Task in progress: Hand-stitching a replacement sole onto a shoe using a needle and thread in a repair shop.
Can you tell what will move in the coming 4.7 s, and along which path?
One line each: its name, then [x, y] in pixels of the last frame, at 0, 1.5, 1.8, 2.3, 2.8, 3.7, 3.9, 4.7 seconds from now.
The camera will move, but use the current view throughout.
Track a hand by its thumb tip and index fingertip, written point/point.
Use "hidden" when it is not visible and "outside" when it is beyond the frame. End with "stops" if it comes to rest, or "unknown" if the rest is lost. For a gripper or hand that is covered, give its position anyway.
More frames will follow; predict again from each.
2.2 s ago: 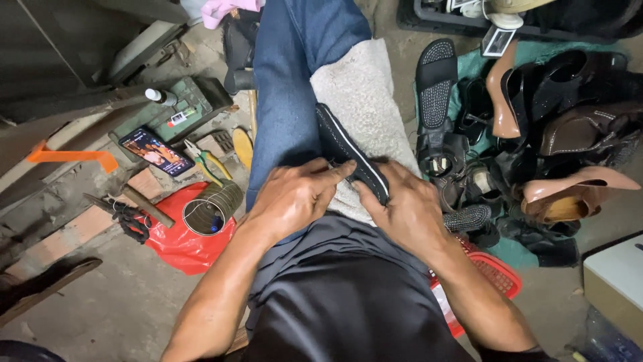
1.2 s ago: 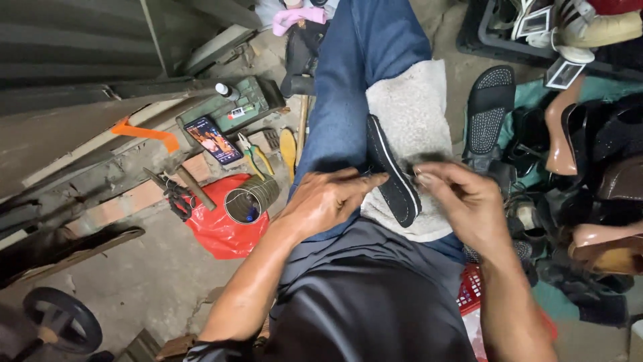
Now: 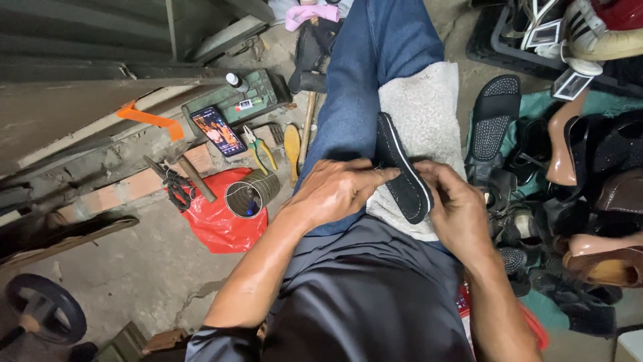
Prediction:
black sandal with white-stitched sole: [404, 168] [401, 167] [405, 167] [407, 167] [398, 168] [397, 168] [400, 167] [417, 164]
stitching awl: [376, 170] [379, 176] [371, 213] [390, 172] hidden hidden hidden [388, 176]
white thread: hidden [391, 175] [353, 178] [397, 180] [302, 176] [324, 186] [330, 186] [406, 170]
left hand: [374, 180]/[396, 175] [378, 181]/[386, 168] [382, 217]/[388, 214] [390, 182]/[394, 180] [222, 194]/[222, 187] [374, 196]/[380, 184] [385, 195]/[395, 187] [395, 185]/[408, 173]
right hand: [426, 184]/[415, 171] [391, 215]/[417, 166] [407, 191]/[417, 185] [407, 191]/[426, 201] [418, 216]/[432, 197] [485, 188]/[468, 213] [404, 221]/[418, 169] [430, 190]/[441, 205]

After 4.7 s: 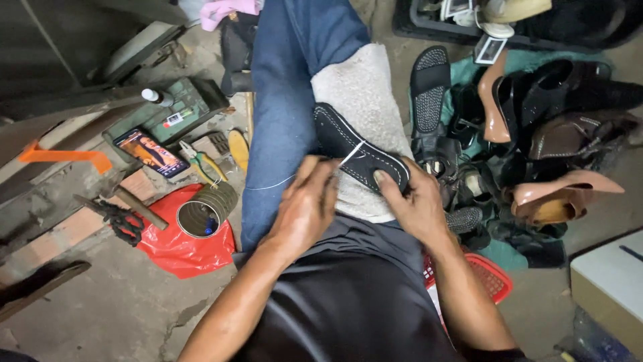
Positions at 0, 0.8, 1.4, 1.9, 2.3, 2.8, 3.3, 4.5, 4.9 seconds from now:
black sandal with white-stitched sole: [358, 151] [360, 148] [353, 153] [338, 162] [330, 164] stops
stitching awl: [328, 171] [345, 169] [333, 173] [321, 172] [317, 175] [317, 179] [302, 186] [294, 183] [292, 184]
white thread: [344, 161] [308, 172] [323, 171] [335, 170] [345, 170] [344, 171] [350, 175] [348, 169] [348, 170]
left hand: [336, 179]/[347, 164] [341, 189]/[360, 170] [318, 188]/[348, 169] [309, 187]/[332, 173] [313, 185]/[313, 186] [308, 181]/[315, 186] [319, 197]/[294, 199] [288, 191]/[285, 204] [306, 183]/[306, 176]
right hand: [375, 175]/[388, 188] [389, 171]/[388, 175] [370, 181]/[374, 181] [378, 171]/[369, 172] [354, 177]/[349, 172] [356, 177]/[345, 164] [366, 185]/[360, 153] [365, 185]/[366, 177] [361, 184]/[368, 184]

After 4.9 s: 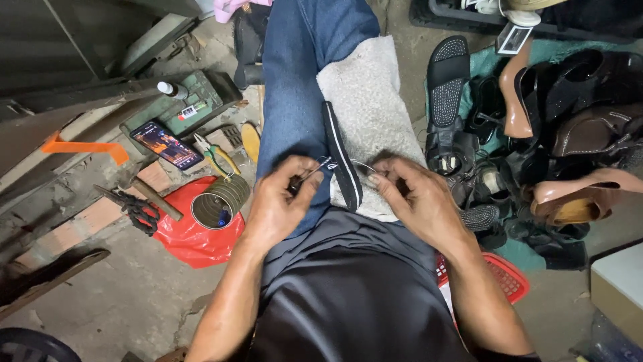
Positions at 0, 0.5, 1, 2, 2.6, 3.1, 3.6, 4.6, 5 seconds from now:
black sandal with white-stitched sole: [342, 157] [330, 157] [340, 154] [365, 147] [366, 147] [366, 147] stops
stitching awl: [303, 178] [296, 173] [269, 183] [334, 167] [328, 164] [342, 168] [348, 179] [191, 211] [332, 170]
white thread: [360, 165] [356, 169] [313, 165] [352, 163] [353, 154] [338, 152] [365, 164] [299, 170] [335, 163]
left hand: [317, 177]/[318, 171] [307, 168]/[310, 168] [284, 177]/[286, 178] [335, 174]/[332, 167] [342, 161]/[341, 142] [357, 183]/[354, 188] [363, 185]/[363, 177] [193, 222]/[187, 212] [333, 181]/[335, 166]
right hand: [372, 180]/[380, 180] [372, 183]/[376, 175] [386, 185]/[371, 188] [383, 180]/[402, 178] [387, 176]/[409, 181] [386, 175]/[411, 186] [385, 177]/[409, 189] [379, 176]/[407, 187] [376, 175]/[400, 183]

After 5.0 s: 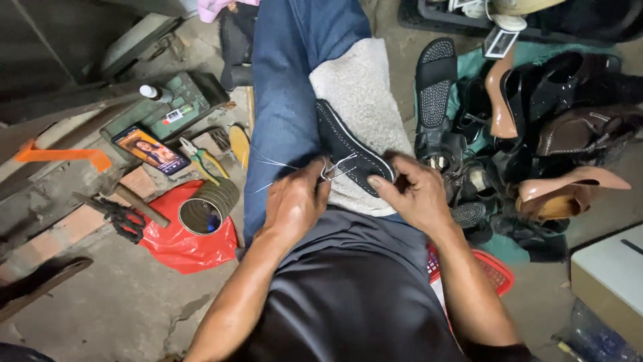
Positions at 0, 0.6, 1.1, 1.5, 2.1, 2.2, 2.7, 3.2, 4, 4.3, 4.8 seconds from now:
stitching awl: [323, 175] [332, 194] [338, 195] [347, 195] [343, 180] [309, 176] [325, 175] [343, 174] [349, 170] [348, 170] [340, 173]
white thread: [327, 168] [305, 175] [297, 169] [298, 168] [290, 163] [287, 161] [292, 163] stops
left hand: [325, 187]/[327, 171] [330, 197]/[348, 176] [336, 192]/[353, 169] [342, 189]/[360, 170] [322, 198]/[341, 159] [293, 208]/[307, 176] [303, 212]/[310, 199] [347, 195]/[361, 173] [346, 192]/[363, 172] [342, 193]/[362, 174] [322, 192]/[353, 175]
right hand: [369, 181]/[392, 188] [417, 146]/[430, 128] [461, 154]/[451, 187] [372, 201]/[385, 178] [387, 172]/[392, 179] [387, 169]/[391, 176] [389, 169]/[392, 177] [391, 171]/[394, 175] [389, 170]/[392, 177] [387, 172]/[392, 178] [357, 186]/[378, 189]

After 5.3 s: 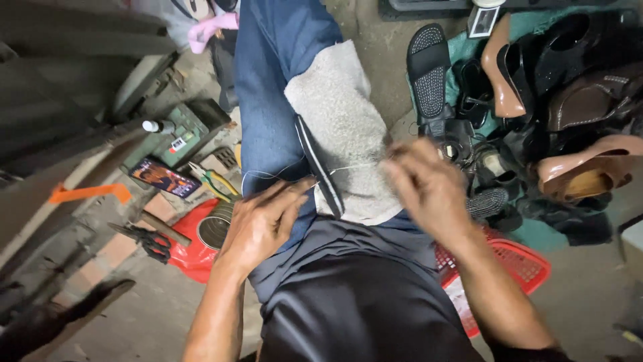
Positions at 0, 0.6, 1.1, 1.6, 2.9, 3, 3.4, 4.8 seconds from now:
black sandal with white-stitched sole: [320, 167] [319, 175] [323, 174] [322, 165] [325, 160] [327, 158] [330, 156] [320, 156]
stitching awl: [309, 187] [307, 188] [305, 188] [257, 199] [304, 210] [300, 194] [307, 182] hidden
white thread: [347, 168] [308, 173] [280, 176] [287, 175] [272, 173] [265, 171] [286, 171] [284, 180]
left hand: [301, 200]/[316, 186] [306, 195]/[307, 189] [314, 197]/[312, 192] [272, 201]/[258, 189] [314, 205]/[313, 214] [316, 191]/[302, 203] [297, 194]/[308, 183] [187, 258]/[173, 255]
right hand: [383, 167]/[389, 175] [363, 196]/[348, 198] [347, 190]/[336, 167] [360, 190]/[349, 184] [338, 196]/[341, 167] [342, 190]/[344, 167] [348, 189]/[356, 180] [383, 164]/[382, 163]

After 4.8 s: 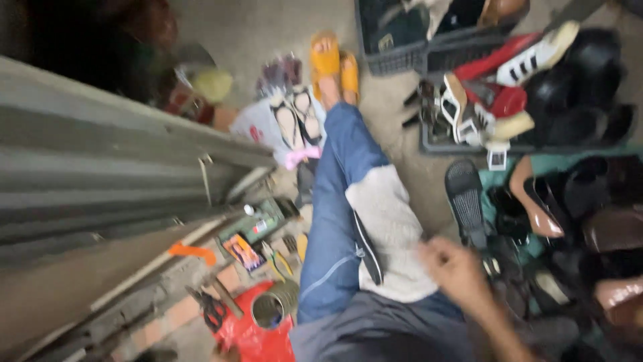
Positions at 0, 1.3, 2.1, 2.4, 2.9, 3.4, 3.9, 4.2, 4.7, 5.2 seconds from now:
black sandal with white-stitched sole: [369, 248] [379, 238] [386, 234] [387, 235] [384, 238] [375, 245] [371, 244] [370, 245] [370, 246] [360, 248]
stitching awl: hidden hidden [382, 250] [381, 249] [370, 255] [365, 257] [355, 262] [356, 261] [358, 260] [303, 283]
white thread: [337, 266] [326, 278] [338, 269] [335, 270] [485, 297] [465, 273] [455, 256] [380, 253] [380, 250] [344, 262]
left hand: [237, 336]/[227, 331] [375, 266]/[384, 249] [382, 266]/[393, 253] [381, 266]/[393, 253] [367, 268]/[381, 260] [357, 268]/[371, 261] [361, 264]/[364, 261] [364, 263]/[363, 260] [366, 264]/[363, 260] [322, 286]/[300, 298]
right hand: [422, 255]/[422, 255] [393, 272]/[415, 274] [411, 253]/[418, 261] [411, 254]/[420, 262] [393, 264]/[409, 265] [406, 261]/[411, 257] [400, 267]/[393, 267] [389, 267]/[383, 256] [389, 255]/[380, 248] [393, 260]/[394, 255]

